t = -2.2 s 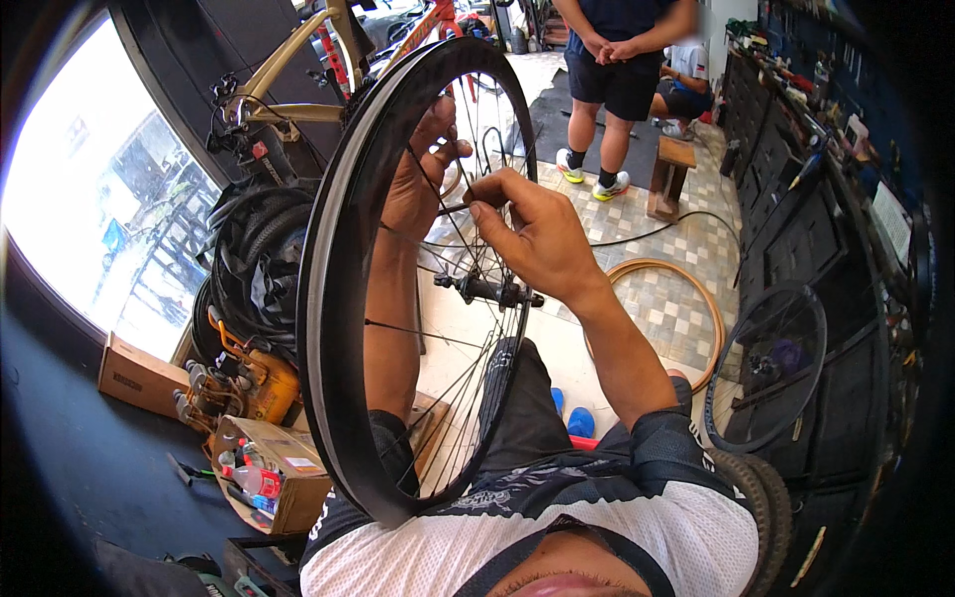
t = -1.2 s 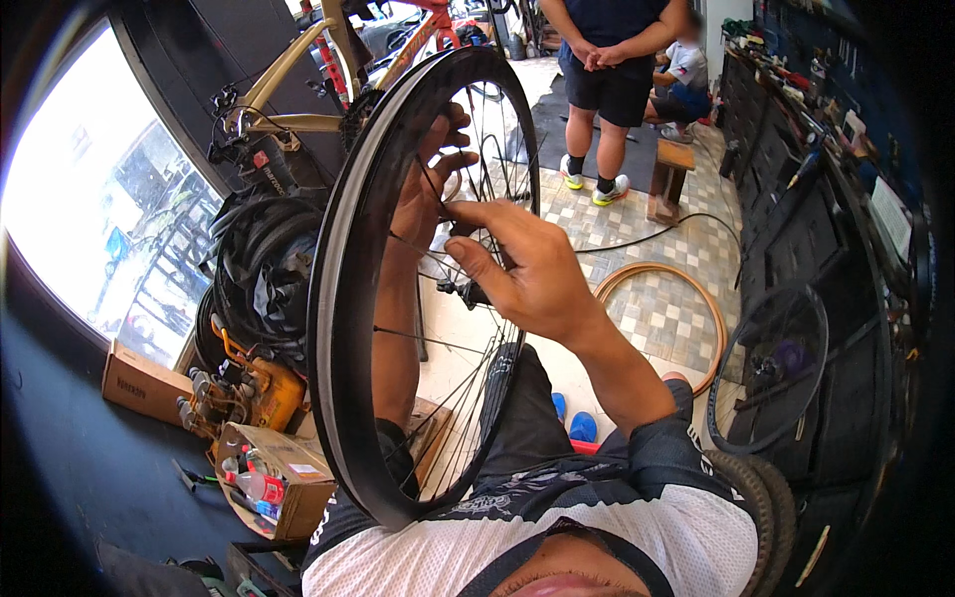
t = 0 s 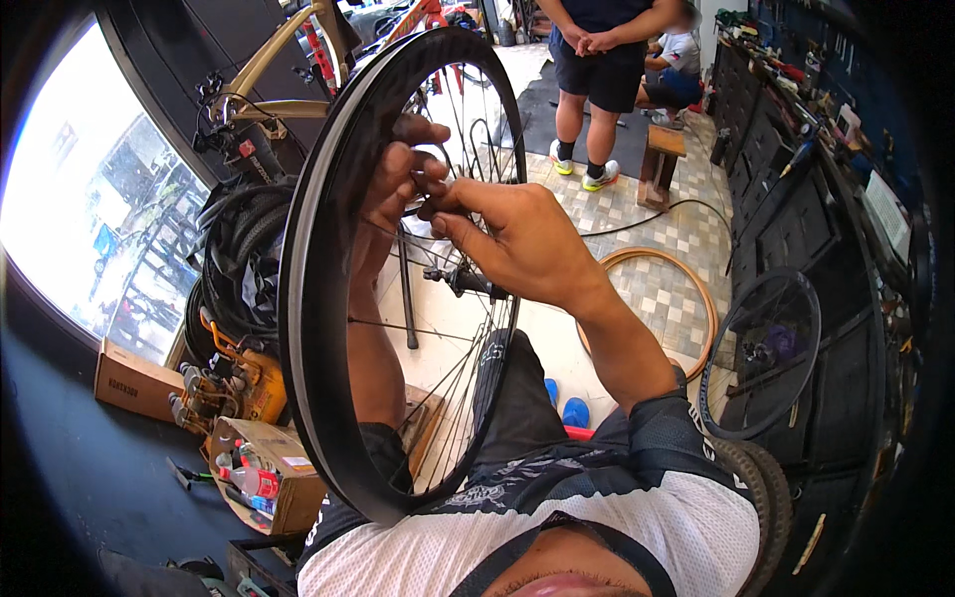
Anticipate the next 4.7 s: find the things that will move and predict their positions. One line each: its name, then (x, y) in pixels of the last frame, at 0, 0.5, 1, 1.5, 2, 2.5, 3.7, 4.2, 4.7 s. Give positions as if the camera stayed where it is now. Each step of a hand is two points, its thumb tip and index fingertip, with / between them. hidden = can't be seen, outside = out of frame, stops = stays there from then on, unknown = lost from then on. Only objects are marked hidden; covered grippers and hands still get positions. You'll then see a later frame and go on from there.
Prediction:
black deep-rim bicycle wheel: (407, 278) (411, 263) (401, 270) (413, 271) (412, 269) (444, 261) (381, 271) (389, 270) (402, 261)
thin black spoke: hidden (413, 228) (404, 240) (432, 256) (412, 283) (442, 272) (466, 302) (495, 280) (487, 276)
left hand: (379, 153)/(403, 111) (373, 146)/(416, 109) (360, 157)/(390, 109) (375, 162)/(395, 115) (355, 163)/(389, 125) (329, 280)/(381, 258) (400, 261)/(413, 257) (402, 258)/(408, 244) (360, 173)/(376, 123)
right hand: (443, 223)/(438, 209) (452, 221)/(456, 204) (438, 225)/(446, 210) (452, 256)/(463, 247) (420, 295)/(423, 285) (421, 295)/(419, 266) (440, 330)/(438, 303) (507, 284)/(498, 276) (497, 300)/(498, 283)

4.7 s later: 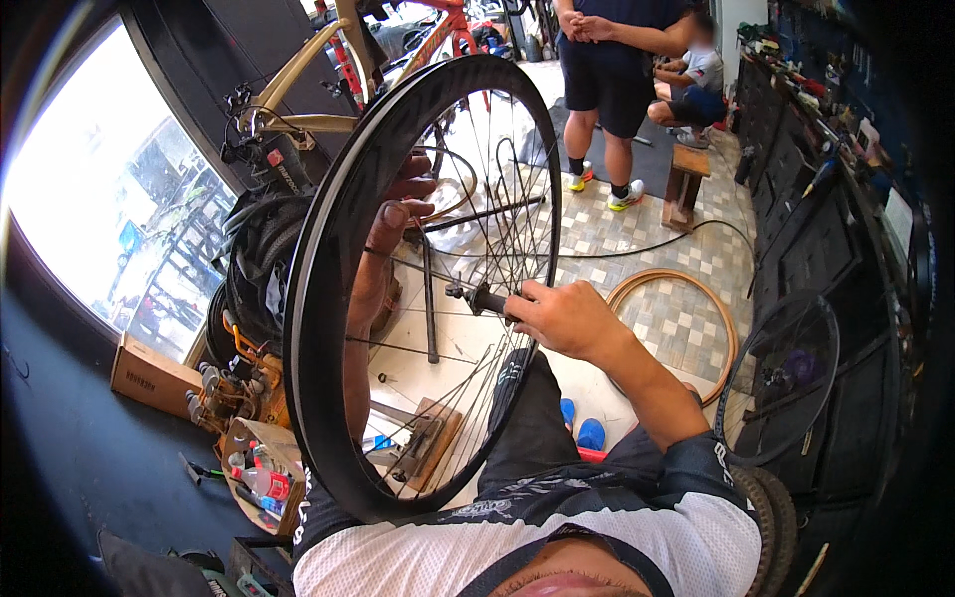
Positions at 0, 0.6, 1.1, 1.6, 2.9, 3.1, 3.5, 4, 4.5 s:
thin black spoke: (510, 304) (521, 301) (627, 299) (496, 276) (458, 246) (458, 246) (456, 237) (460, 229) (460, 225)
left hand: (389, 205)/(407, 154) (384, 199)/(404, 167) (367, 216)/(392, 174) (368, 211)/(393, 173) (389, 183)/(419, 163) (382, 182)/(414, 162) (382, 182)/(418, 158) (384, 192)/(419, 156) (392, 221)/(420, 170)
right hand: (519, 328)/(520, 311) (542, 317)/(528, 313) (675, 305)/(678, 297) (545, 331)/(542, 313) (477, 306)/(489, 298) (477, 303)/(485, 299) (475, 301)/(481, 286) (477, 292)/(481, 269) (484, 283)/(493, 269)

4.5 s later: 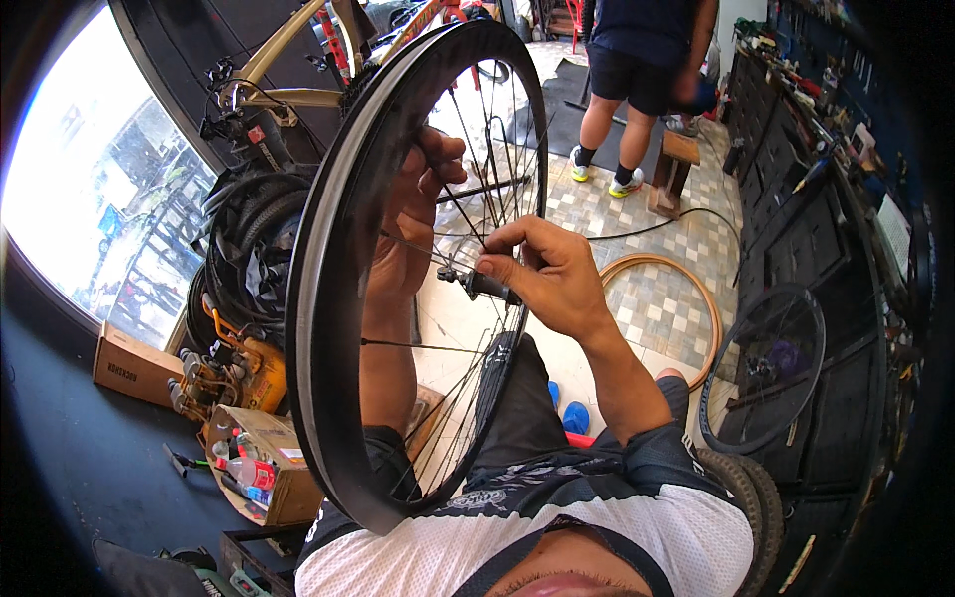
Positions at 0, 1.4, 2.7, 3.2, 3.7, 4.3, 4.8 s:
thin black spoke: (421, 249) (448, 249) (456, 248) (450, 248) (448, 270) (456, 266) (461, 278)
left hand: (385, 199)/(419, 141) (404, 224)/(379, 175) (424, 223)/(393, 170) (411, 208)/(387, 167) (410, 231)/(373, 163) (444, 228)/(396, 175) (445, 236)/(394, 185)
right hand: (480, 267)/(489, 252) (441, 256)/(437, 240) (452, 247)/(447, 229) (442, 258)/(462, 247) (437, 278)/(457, 271) (443, 274)/(460, 265) (451, 282)/(461, 268)

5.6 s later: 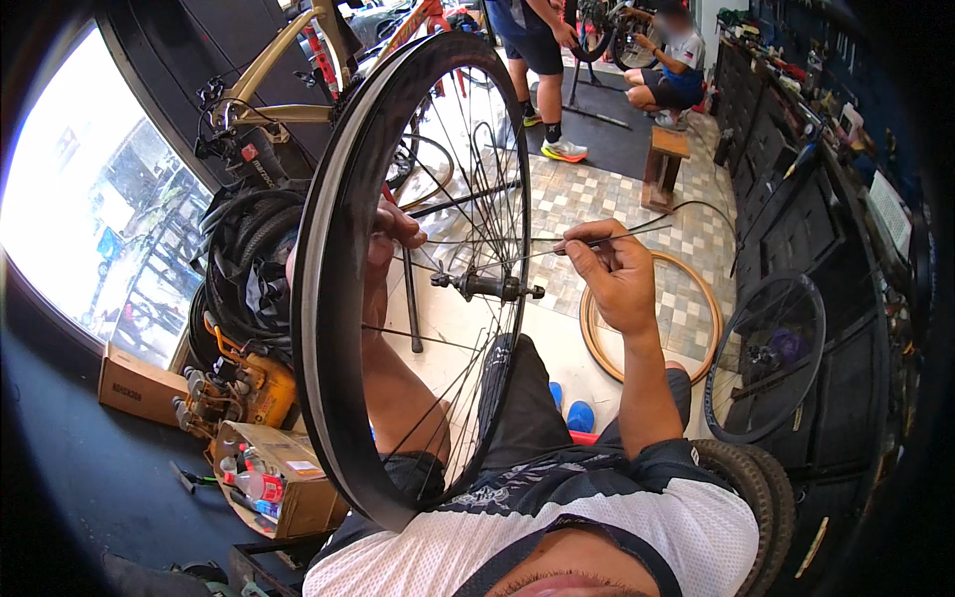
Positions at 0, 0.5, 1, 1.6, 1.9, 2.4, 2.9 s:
black deep-rim bicycle wheel: (415, 279) (399, 278) (388, 280) (423, 272) (427, 273) (410, 281) (399, 286)
thin black spoke: (515, 255) (526, 361) (538, 294) (502, 289) (505, 294) (492, 305) (455, 269)
left hand: (378, 228)/(381, 202) (465, 231)/(464, 200) (442, 250)/(450, 210) (441, 251)/(461, 214) (425, 266)/(416, 257) (437, 240)/(441, 262) (398, 218)/(408, 231)
right hand: (565, 251)/(566, 241) (524, 384)/(516, 372) (556, 306)/(561, 300) (502, 300)/(502, 286) (502, 298)/(503, 285) (488, 312)/(492, 297) (522, 308)/(492, 289)

